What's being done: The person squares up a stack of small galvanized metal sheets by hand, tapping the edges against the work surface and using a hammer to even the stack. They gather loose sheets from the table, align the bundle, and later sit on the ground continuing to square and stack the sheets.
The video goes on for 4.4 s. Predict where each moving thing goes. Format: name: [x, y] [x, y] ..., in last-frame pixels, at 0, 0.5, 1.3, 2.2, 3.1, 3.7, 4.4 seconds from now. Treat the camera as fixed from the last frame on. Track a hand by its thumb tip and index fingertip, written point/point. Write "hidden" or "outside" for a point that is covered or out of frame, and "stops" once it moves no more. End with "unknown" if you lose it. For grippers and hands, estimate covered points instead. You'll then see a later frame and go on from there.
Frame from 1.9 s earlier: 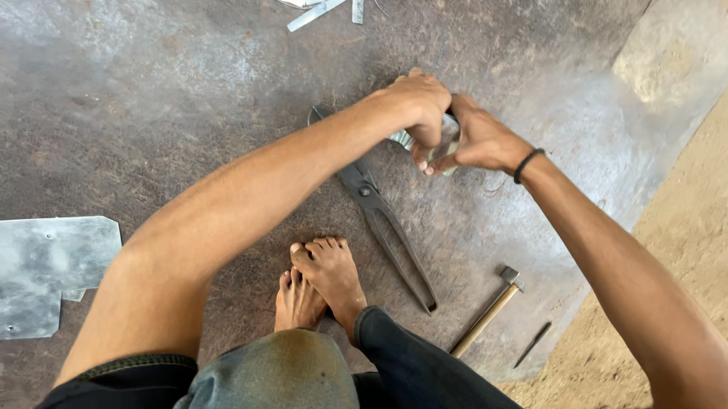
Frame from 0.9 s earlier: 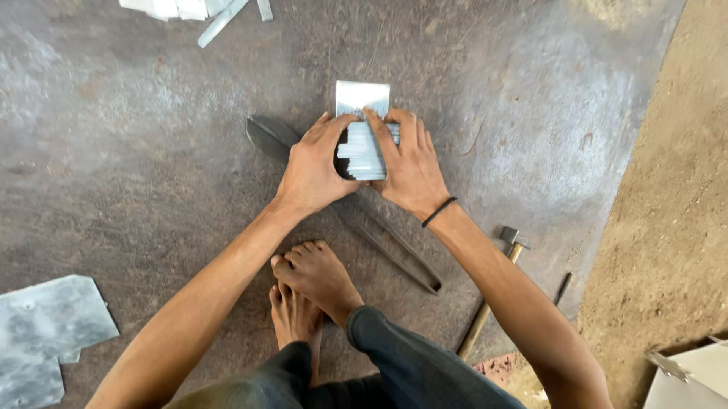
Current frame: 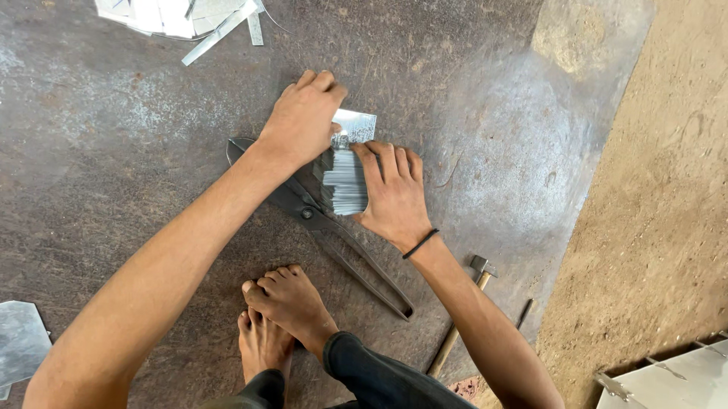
stack of small galvanized metal sheets: [349, 182] [347, 192] [338, 200] [351, 169] [365, 162] [358, 168] [379, 168]
left hand: [332, 132]/[339, 101] [337, 131]/[343, 104] [332, 114]/[333, 105] [353, 202]/[344, 120] [347, 188]/[383, 115] [338, 211]/[386, 119] [361, 206]/[395, 124]
right hand: [357, 208]/[358, 147] [356, 205]/[359, 155] [343, 215]/[350, 162] [348, 200]/[356, 128] [353, 191]/[387, 127] [339, 192]/[382, 128] [445, 174]/[429, 135]

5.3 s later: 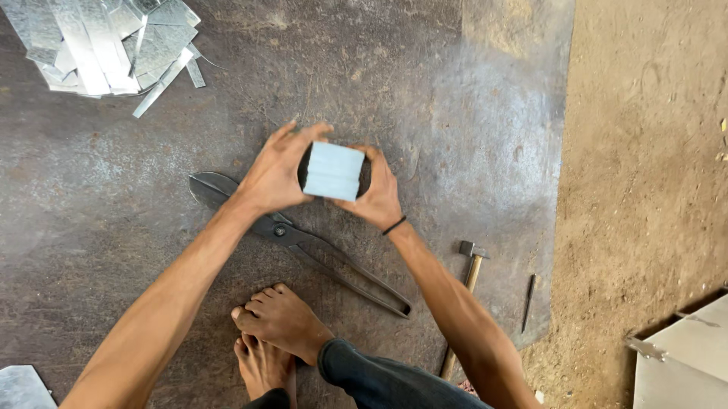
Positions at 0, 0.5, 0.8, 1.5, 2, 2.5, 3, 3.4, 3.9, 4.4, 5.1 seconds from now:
stack of small galvanized metal sheets: [333, 172] [333, 140] stops
wooden-handled hammer: [466, 293] [466, 293] [466, 293] [364, 183] [356, 188] [360, 182] [396, 163] [389, 206] [390, 199] [391, 243] [382, 232]
left hand: [321, 191]/[329, 125] [321, 165]/[311, 86] [323, 167]/[312, 86] [331, 165]/[311, 87] [344, 162]/[321, 87] [350, 160]/[326, 85] [339, 165]/[331, 97] [341, 165]/[330, 99] [343, 162]/[328, 98] [334, 167]/[323, 109] [327, 160]/[328, 101]
right hand: [329, 198]/[354, 149] [324, 177]/[372, 106] [247, 327]/[243, 319] [347, 220]/[369, 193] [351, 220]/[371, 191] [352, 217]/[371, 186] [390, 227]/[411, 200] [381, 252]/[402, 223] [380, 244]/[399, 213] [380, 284]/[396, 255] [376, 274]/[393, 245]

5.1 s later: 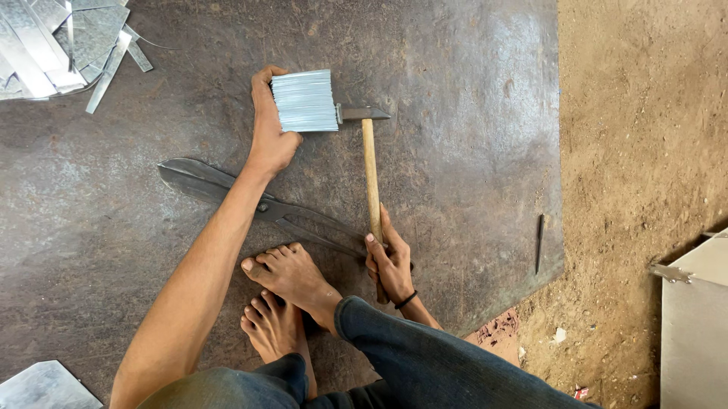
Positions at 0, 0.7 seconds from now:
right hand: [373, 236]/[387, 205] [350, 188]/[381, 119]

